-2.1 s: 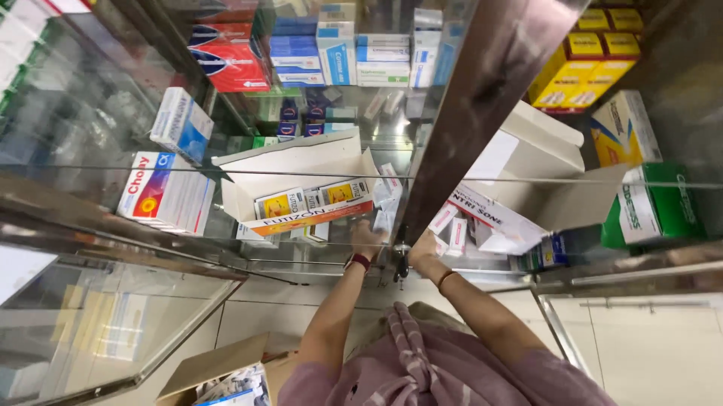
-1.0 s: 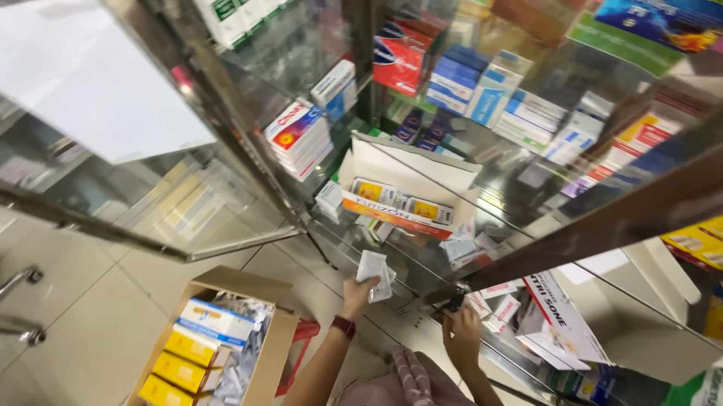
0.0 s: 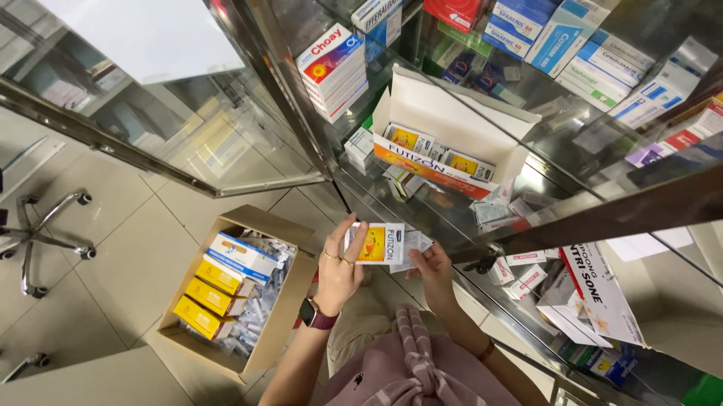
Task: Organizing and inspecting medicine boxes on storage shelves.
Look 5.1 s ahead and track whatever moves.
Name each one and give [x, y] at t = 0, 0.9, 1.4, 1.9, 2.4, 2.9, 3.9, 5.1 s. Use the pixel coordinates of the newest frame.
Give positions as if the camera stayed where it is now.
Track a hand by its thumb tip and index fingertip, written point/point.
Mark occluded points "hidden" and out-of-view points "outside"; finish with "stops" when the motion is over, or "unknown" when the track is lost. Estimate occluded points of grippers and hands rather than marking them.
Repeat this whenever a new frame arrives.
white and yellow Futizon sachet: [376, 242] [456, 165] [456, 160] [456, 160] [456, 160] [456, 160] hidden hidden
white and yellow Futizon sachet: [413, 246] [397, 235] [405, 225] [376, 198] [385, 213] [393, 170] [470, 156] [460, 160]
white and yellow Futizon sachet: [408, 255] [387, 223] [391, 221] [354, 220] [379, 222] [412, 199] [403, 222] [419, 131]
left hand: [352, 253]/[363, 223] [442, 152]/[442, 153] [367, 154]/[380, 136] [346, 210]/[353, 196] [376, 210]/[376, 195] [368, 182]/[373, 177] [457, 138]/[461, 135] [405, 131]/[405, 132]
right hand: [413, 252]/[413, 243] [403, 237]/[404, 231] [406, 229]/[420, 219] [378, 236]/[376, 232] [391, 224]/[403, 205] [425, 205]/[434, 192] [405, 232]/[411, 219] [399, 247]/[393, 241]

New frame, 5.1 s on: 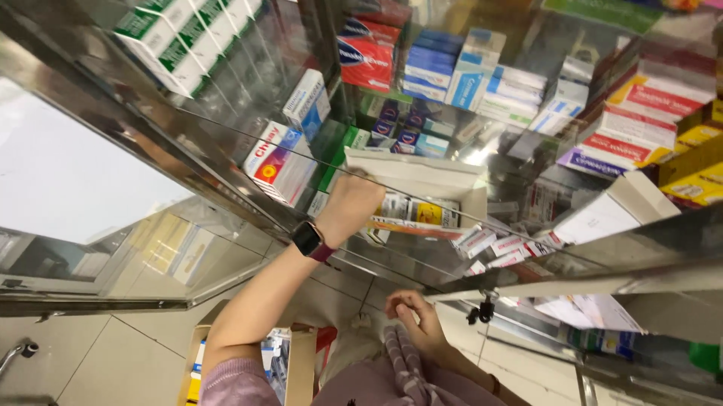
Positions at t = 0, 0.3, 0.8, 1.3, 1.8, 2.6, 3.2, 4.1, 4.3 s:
white and yellow Futizon sachet: hidden hidden hidden hidden [452, 244] [406, 310] [377, 206] [369, 202] [369, 202]
white and yellow Futizon sachet: hidden hidden hidden hidden hidden [415, 330] [391, 312] [403, 293] [397, 255]
white and yellow Futizon sachet: hidden hidden hidden hidden hidden [419, 340] [407, 323] [416, 320] [403, 313]
left hand: [371, 197]/[371, 197] [369, 205]/[379, 190] [336, 281]/[339, 272] [334, 304]/[336, 296] [370, 298]/[372, 291] [410, 323]/[405, 312] [358, 211]/[375, 199] [388, 294]/[379, 268] [384, 264]/[382, 253]
right hand: [400, 304]/[392, 300] [431, 330]/[430, 329] [435, 235]/[448, 225] [452, 233]/[454, 230] [475, 254]/[474, 244] [424, 335]/[425, 311] [402, 323]/[401, 301] [412, 312]/[420, 286] [406, 316]/[411, 289]

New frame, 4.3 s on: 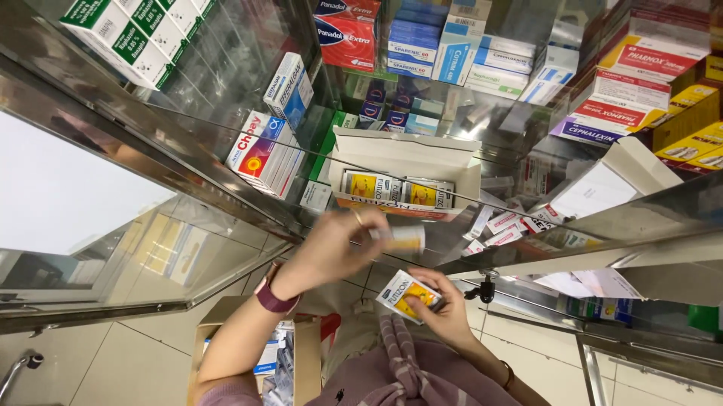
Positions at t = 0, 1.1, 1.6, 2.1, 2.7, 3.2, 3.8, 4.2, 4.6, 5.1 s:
white and yellow Futizon sachet: [400, 239] [434, 197] [434, 197] [434, 197] [434, 197] [434, 197] [434, 197] [434, 197] hidden hidden
white and yellow Futizon sachet: [409, 297] [409, 278] [373, 184] [382, 183] [371, 191] [371, 191] [371, 191] hidden hidden hidden
white and yellow Futizon sachet: hidden hidden hidden hidden hidden [472, 280] [399, 289] [401, 191] [430, 200] [408, 192]
left hand: [388, 249]/[385, 237] [434, 230]/[432, 196] [382, 192]/[385, 177] [365, 174]/[371, 172] [344, 282]/[348, 268] [372, 287]/[375, 281] [382, 279]/[389, 267] [386, 181]/[396, 173] [423, 187]/[425, 182] [340, 193]/[345, 177]
right hand: [411, 300]/[415, 272] [424, 280]/[421, 271] [422, 289]/[414, 274] [465, 274]/[458, 266] [427, 223]/[436, 208] [491, 284]/[493, 270] [431, 305]/[437, 294] [412, 302]/[412, 294] [401, 277]/[414, 260] [426, 223]/[468, 201]

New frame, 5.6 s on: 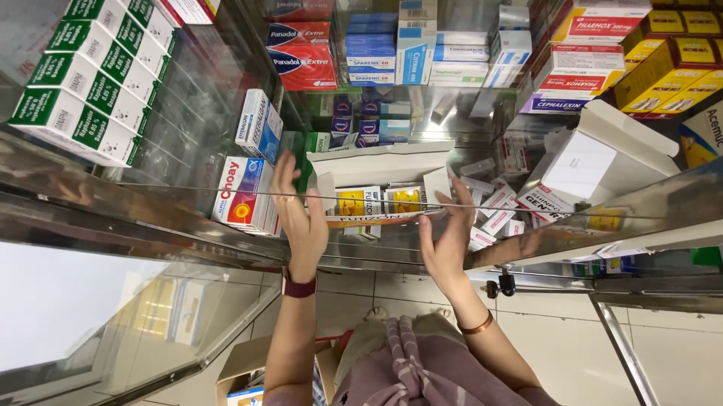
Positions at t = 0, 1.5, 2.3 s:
white and orange Futizon box: [378, 189] [384, 203] [319, 272]
left hand: [313, 186]/[297, 161] [362, 242]/[343, 213] [307, 307]/[284, 283]
right hand: [424, 215]/[441, 193] [436, 202]/[440, 188] [418, 248]/[417, 235]

